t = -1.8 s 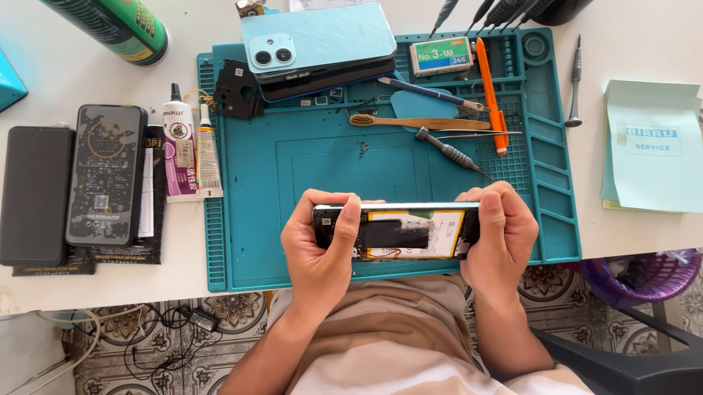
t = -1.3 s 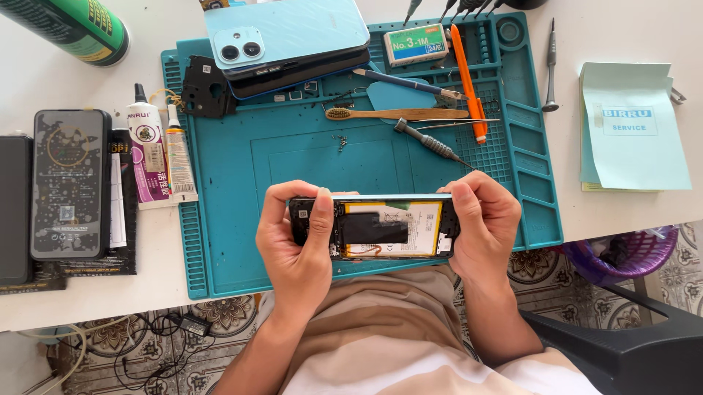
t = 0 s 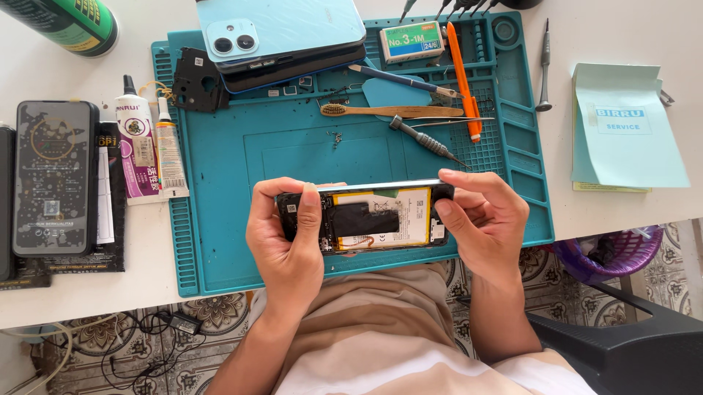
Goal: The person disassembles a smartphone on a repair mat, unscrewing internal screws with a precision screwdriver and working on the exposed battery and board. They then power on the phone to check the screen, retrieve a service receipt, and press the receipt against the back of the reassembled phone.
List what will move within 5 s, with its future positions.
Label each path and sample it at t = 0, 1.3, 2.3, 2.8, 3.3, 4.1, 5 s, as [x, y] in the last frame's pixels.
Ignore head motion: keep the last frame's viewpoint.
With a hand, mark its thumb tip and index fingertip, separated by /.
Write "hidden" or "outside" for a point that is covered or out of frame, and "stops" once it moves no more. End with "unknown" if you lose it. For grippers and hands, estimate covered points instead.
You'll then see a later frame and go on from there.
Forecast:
opened smartphone with exposed battery: [367, 217] [351, 223] [364, 226] [350, 218] [366, 220] [384, 222] [382, 220]
left hand: [314, 194]/[306, 194] [307, 210]/[303, 209] [335, 211]/[306, 218] [316, 202]/[295, 212] [328, 201]/[304, 212] [353, 213]/[350, 218] [292, 189]/[347, 185]
right hand: [439, 203]/[450, 176] [443, 186]/[411, 193] [415, 203]/[425, 206] [449, 191]/[408, 182] [437, 191]/[429, 202] [413, 187]/[433, 205] [459, 165]/[449, 197]

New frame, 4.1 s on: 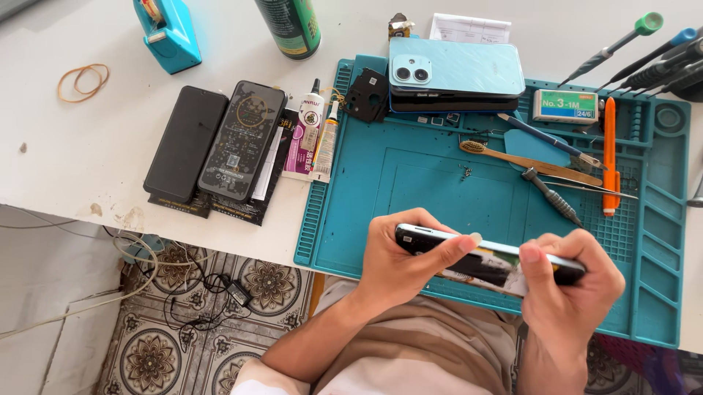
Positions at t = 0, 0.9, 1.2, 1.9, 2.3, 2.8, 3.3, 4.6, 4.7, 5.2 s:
opened smartphone with exposed battery: [489, 261] [487, 259] [466, 256] [453, 261] [456, 264] [465, 245] [463, 245] [449, 252] [445, 250] [451, 262]
left hand: [468, 243]/[460, 246] [420, 203]/[466, 215] [426, 215]/[427, 197] [415, 287]/[427, 218] [414, 288]/[424, 223] [441, 281]/[451, 211] [446, 282]/[450, 209] [439, 230]/[437, 224] [434, 234]/[429, 213] [445, 262]/[421, 257]
right hand: [526, 239]/[541, 263] [582, 233]/[559, 261] [487, 266]/[511, 218] [498, 312]/[511, 242] [492, 306]/[510, 243] [489, 286]/[485, 222] [485, 288]/[479, 221] [458, 234]/[471, 237] [455, 237]/[472, 238] [443, 260]/[464, 253]

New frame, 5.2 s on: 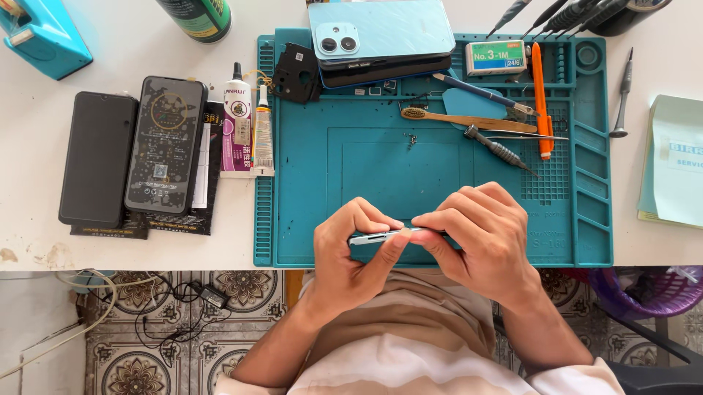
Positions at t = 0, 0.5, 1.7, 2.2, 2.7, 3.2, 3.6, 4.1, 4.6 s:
opened smartphone with exposed battery: [411, 234] [405, 233] [400, 222] [416, 220] [406, 208] [411, 205] [406, 200] stops
grey precision screwdriver with ribbed grip: [499, 149] [499, 149] [499, 149] [499, 149] [499, 149] [499, 149] [497, 119] [423, 104] [415, 208]
left hand: [405, 234]/[381, 234] [401, 248]/[382, 232] [399, 225]/[394, 212] [363, 193]/[389, 208] [394, 243]/[371, 176] [387, 242]/[386, 176] [409, 243]/[397, 185] [412, 240]/[395, 184] [378, 212]/[369, 198]
right hand: [403, 233]/[422, 223] [404, 231]/[423, 223] [405, 216]/[420, 211] [461, 182]/[458, 191] [448, 185]/[450, 172] [466, 188]/[475, 143] [489, 136]/[502, 125] [434, 103]/[441, 94] [443, 208]/[444, 193]

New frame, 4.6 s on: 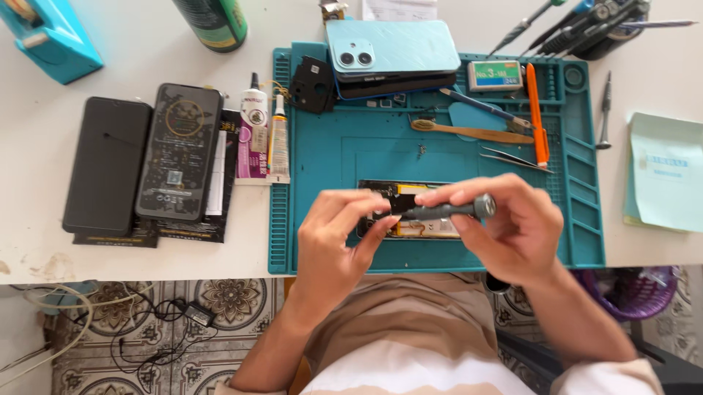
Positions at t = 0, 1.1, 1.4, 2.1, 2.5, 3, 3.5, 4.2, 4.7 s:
grey precision screwdriver with ribbed grip: [439, 211] [394, 233] [384, 230] [391, 227] [397, 220] [415, 203] [417, 177] [406, 180] [405, 182]
left hand: [393, 218]/[384, 204] [309, 201]/[331, 209] [311, 203]/[332, 214] [318, 208]/[328, 225] [320, 209]/[330, 228] [359, 213]/[366, 226] [327, 211]/[343, 181] [353, 213]/[359, 191] [409, 228]/[387, 182]
right hand: [458, 212]/[460, 198] [406, 242]/[421, 220] [393, 239]/[405, 219] [403, 233]/[420, 214] [415, 223]/[427, 207] [409, 216]/[467, 178] [413, 186]/[435, 161] [410, 194]/[417, 168] [405, 192]/[415, 171]

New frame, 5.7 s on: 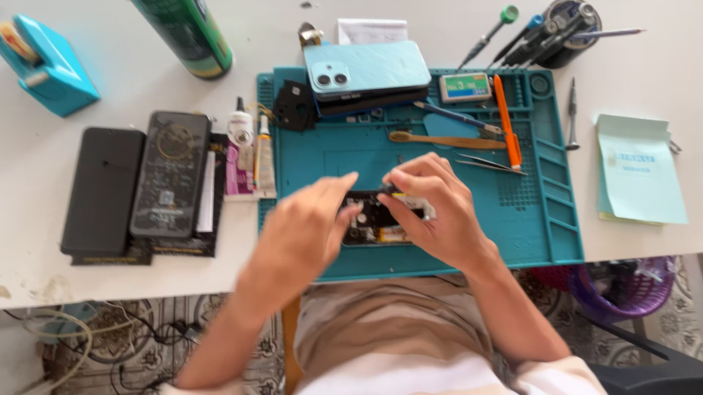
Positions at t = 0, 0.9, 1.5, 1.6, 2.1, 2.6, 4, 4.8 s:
grey precision screwdriver with ribbed grip: [390, 188] [435, 172] [442, 171] [452, 166] [463, 162] [459, 164] [394, 236] [398, 229]
left hand: [353, 210]/[351, 182] [400, 161]/[383, 159] [394, 151]/[380, 149] [392, 141]/[377, 143] [394, 141]/[388, 159] [393, 142]/[390, 160] [376, 265]/[350, 262] [377, 339]/[357, 339]
right hand: [381, 198]/[393, 174] [428, 184]/[468, 162] [433, 182]/[479, 160] [443, 177]/[493, 156] [457, 173]/[513, 170] [452, 174]/[507, 170] [398, 243]/[407, 225] [390, 250]/[392, 225]

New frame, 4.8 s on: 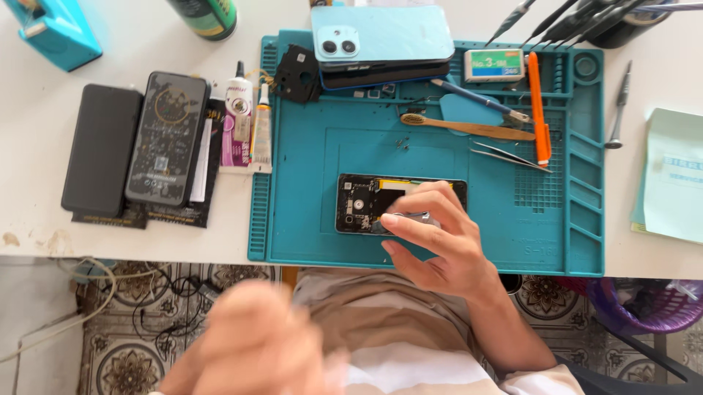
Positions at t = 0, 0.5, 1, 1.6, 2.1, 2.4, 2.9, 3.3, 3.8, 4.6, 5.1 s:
grey precision screwdriver with ribbed grip: [393, 221] [388, 212] [389, 227] [384, 220] [417, 207] [500, 170] [493, 174] [498, 185] [494, 179] [480, 180] [486, 186]
right hand: [385, 240]/[385, 217] [382, 236]/[386, 207] [378, 244]/[378, 229] [375, 248]/[367, 234] [423, 210]/[446, 191] [493, 173]/[540, 149] [487, 180]/[532, 153] [498, 191]/[559, 170] [490, 190]/[565, 180] [478, 192]/[541, 184] [470, 195]/[543, 181]

